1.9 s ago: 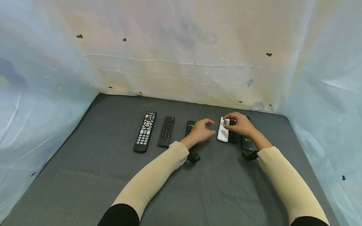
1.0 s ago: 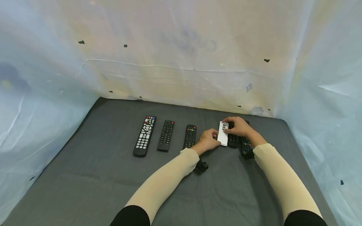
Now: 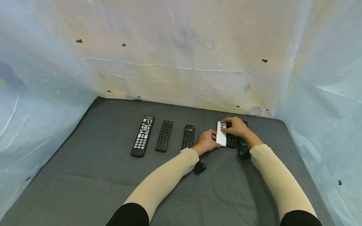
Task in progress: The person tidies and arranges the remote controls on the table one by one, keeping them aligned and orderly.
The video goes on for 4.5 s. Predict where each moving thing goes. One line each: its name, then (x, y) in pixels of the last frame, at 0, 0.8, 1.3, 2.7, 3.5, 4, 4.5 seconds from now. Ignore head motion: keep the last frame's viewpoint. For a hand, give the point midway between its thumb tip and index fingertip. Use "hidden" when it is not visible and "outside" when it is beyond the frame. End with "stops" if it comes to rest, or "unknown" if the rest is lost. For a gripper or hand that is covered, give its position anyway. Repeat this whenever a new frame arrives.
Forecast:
small white remote control: (221, 134) (221, 134) (218, 134) (212, 143) stops
left hand: (217, 140) (216, 141) (213, 141) (205, 151) (206, 151) (219, 144) (232, 140)
right hand: (219, 126) (219, 126) (216, 126) (208, 135) (207, 136) (219, 126) (229, 124)

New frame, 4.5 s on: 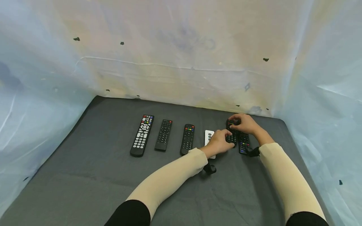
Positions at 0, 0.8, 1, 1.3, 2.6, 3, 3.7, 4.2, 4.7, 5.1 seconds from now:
black remote with rounded end: (231, 134) (231, 133) (231, 133) (231, 133) (229, 141) (229, 143) (230, 149) (228, 146) stops
left hand: (232, 140) (232, 142) (231, 143) (230, 143) (229, 153) (228, 156) (233, 160) (240, 152) (245, 147) (245, 145)
right hand: (228, 123) (229, 125) (228, 125) (228, 125) (225, 132) (224, 133) (223, 135) (230, 128) (240, 123) (240, 123)

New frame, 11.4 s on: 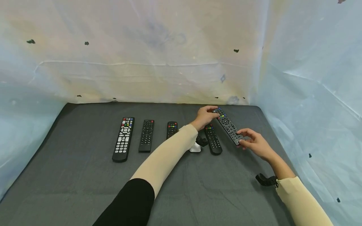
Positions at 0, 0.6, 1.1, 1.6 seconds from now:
long black remote with gray and colored buttons: (228, 127) (230, 132) (229, 134) (226, 135)
left hand: (217, 111) (220, 116) (222, 117) (220, 119)
right hand: (236, 138) (236, 144) (235, 147) (231, 147)

